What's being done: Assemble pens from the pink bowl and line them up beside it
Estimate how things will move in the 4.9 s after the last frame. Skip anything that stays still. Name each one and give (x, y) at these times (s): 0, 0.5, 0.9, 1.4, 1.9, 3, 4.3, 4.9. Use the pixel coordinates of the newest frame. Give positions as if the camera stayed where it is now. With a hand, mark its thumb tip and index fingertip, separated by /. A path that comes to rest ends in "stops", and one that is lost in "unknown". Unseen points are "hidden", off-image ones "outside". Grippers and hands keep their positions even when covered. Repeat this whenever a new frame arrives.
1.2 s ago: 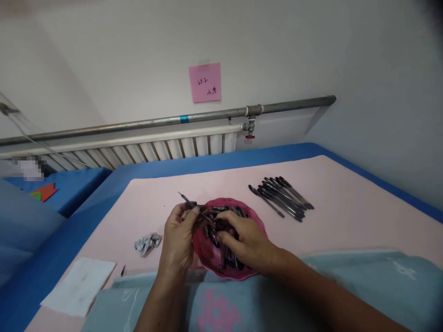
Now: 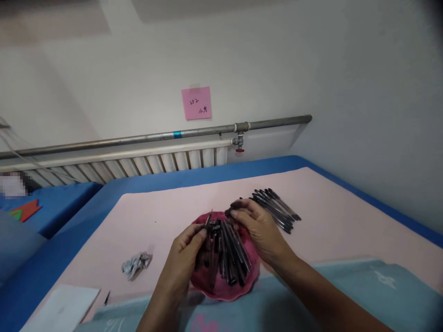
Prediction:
black gel pen: (205, 234) (209, 241) (208, 242) (206, 248) (203, 246) (190, 239) (195, 242) (197, 244)
left hand: (208, 229)/(212, 228) (212, 232)/(219, 228) (211, 234)/(211, 226) (211, 234)/(214, 232) (205, 234)/(213, 230) (196, 228)/(196, 229) (198, 232)/(201, 235) (198, 233)/(203, 235)
right hand: (233, 209)/(231, 205) (225, 220)/(225, 211) (220, 229)/(219, 215) (216, 226)/(215, 227) (209, 235)/(208, 235) (240, 247)/(232, 249) (243, 248)/(244, 262) (238, 254)/(239, 260)

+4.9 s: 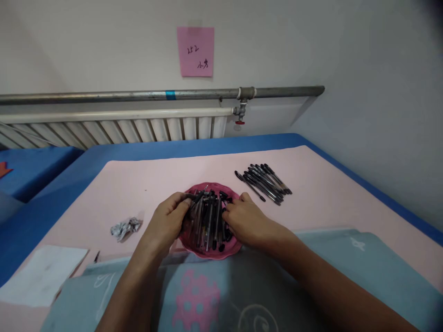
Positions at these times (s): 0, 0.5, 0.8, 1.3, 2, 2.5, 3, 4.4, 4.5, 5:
black gel pen: (190, 210) (194, 206) (203, 210) (205, 211) (207, 209) (208, 209) (209, 211) (192, 202) (195, 202) (187, 208)
left hand: (192, 199)/(197, 201) (200, 200)/(200, 209) (206, 204)/(207, 211) (207, 210)/(208, 217) (211, 208)/(209, 215) (212, 207)/(209, 215) (211, 211)/(210, 221) (195, 199)/(195, 208) (196, 199)/(196, 207) (193, 200)/(196, 196)
right hand: (230, 220)/(231, 226) (228, 188)/(223, 185) (226, 193)/(220, 189) (225, 201)/(220, 199) (222, 198)/(219, 196) (219, 199)/(219, 198) (218, 202)/(226, 210) (234, 184)/(233, 187) stops

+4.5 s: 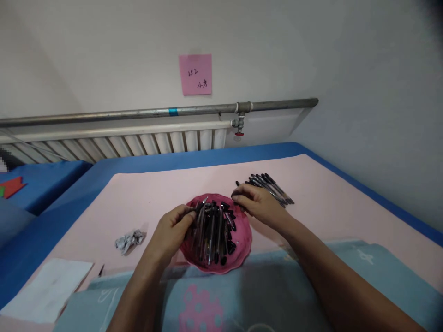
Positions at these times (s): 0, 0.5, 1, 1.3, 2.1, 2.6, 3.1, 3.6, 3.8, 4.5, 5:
black gel pen: (196, 214) (189, 220) (176, 213) (168, 214) (174, 215) (188, 233) (197, 234) (206, 225) (211, 224) hidden hidden
left hand: (197, 211)/(197, 219) (194, 212)/(197, 207) (179, 208)/(179, 201) (170, 209)/(169, 205) (178, 211)/(178, 206) (196, 222)/(198, 217) (203, 229)/(207, 223) (209, 227)/(211, 209) (211, 225)/(212, 208) (203, 217)/(206, 207) (201, 215)/(203, 208)
right hand: (235, 196)/(233, 199) (237, 197)/(234, 201) (242, 198)/(237, 200) (237, 206)/(231, 208) (231, 229)/(227, 230) (231, 208)/(220, 203) (230, 212)/(217, 206) (221, 211)/(221, 202) (216, 217)/(215, 206) (272, 179)/(267, 173) (263, 183)/(257, 181)

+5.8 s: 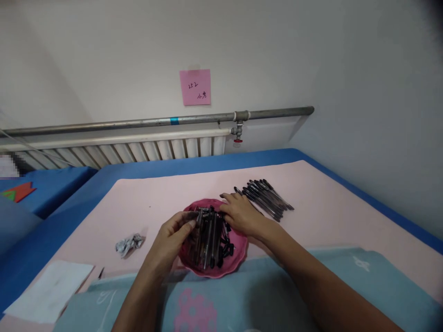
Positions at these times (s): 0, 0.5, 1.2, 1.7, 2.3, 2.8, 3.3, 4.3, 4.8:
clear-barrel gel pen: hidden hidden hidden hidden hidden (205, 218) (206, 219) (194, 217) (192, 213)
left hand: (198, 221)/(200, 215) (196, 220)/(199, 215) (191, 220)/(194, 219) (200, 226)/(199, 227) (200, 218)/(205, 214) (204, 224)/(209, 217) (205, 224)/(209, 218) (195, 216)/(198, 212) (193, 214)/(196, 205)
right hand: (225, 214)/(218, 212) (226, 224)/(218, 223) (221, 238)/(215, 234) (222, 231)/(215, 224) (222, 227)/(220, 224) (235, 193)/(238, 193) (236, 194)/(239, 194) (234, 198)/(229, 198) (235, 225)/(230, 225)

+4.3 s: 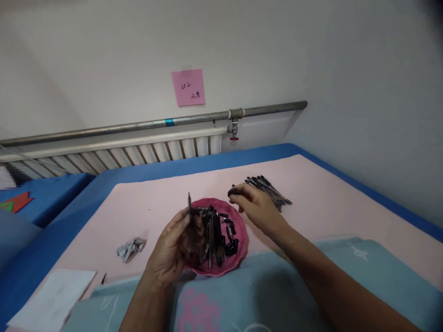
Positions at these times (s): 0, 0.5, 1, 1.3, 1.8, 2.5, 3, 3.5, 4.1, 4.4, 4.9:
clear-barrel gel pen: (192, 218) (190, 214) (185, 211) (183, 211) (182, 212) (185, 215) (183, 215) (184, 215) (181, 214) (179, 215) (185, 217)
left hand: (193, 216)/(196, 212) (191, 214)/(193, 205) (192, 214)/(192, 208) (191, 214)/(189, 208) (192, 213)/(190, 210) (194, 216)/(192, 213) (195, 216)/(193, 214) (195, 217)/(194, 214) (191, 217)/(190, 217) (183, 210)/(186, 218) (190, 212)/(192, 222)
right hand: (231, 196)/(227, 196) (235, 222)/(230, 223) (221, 214)/(216, 214) (211, 225)/(202, 224) (210, 226)/(203, 224) (208, 227)/(206, 229) (207, 231)/(207, 230) (209, 231)/(210, 236) (226, 206)/(223, 210) (231, 210)/(227, 213) (224, 213)/(223, 213)

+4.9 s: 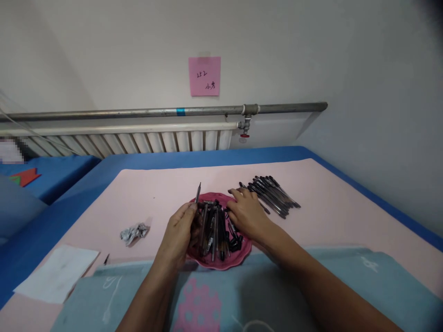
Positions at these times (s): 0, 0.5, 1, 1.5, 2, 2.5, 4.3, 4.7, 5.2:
clear-barrel gel pen: (195, 208) (198, 208) (211, 216) (215, 218) (215, 218) (213, 221) (193, 215) (186, 213) (179, 209)
black pen grip tip: hidden (229, 198) (233, 189) (230, 193) (224, 202) (222, 206) (200, 197) (192, 194) (184, 192)
left hand: (200, 204)/(200, 214) (202, 205)/(205, 214) (215, 213)/(216, 224) (216, 215)/(219, 226) (218, 214)/(215, 226) (218, 214)/(214, 226) (197, 204)/(198, 212) (190, 201)/(193, 205) (183, 198)/(187, 202)
right hand: (230, 208)/(229, 209) (232, 199)/(228, 200) (236, 188)/(232, 178) (234, 190)/(234, 184) (227, 198)/(227, 189) (221, 205)/(222, 204) (231, 228)/(227, 236) (230, 231)/(227, 238) (222, 236)/(212, 234)

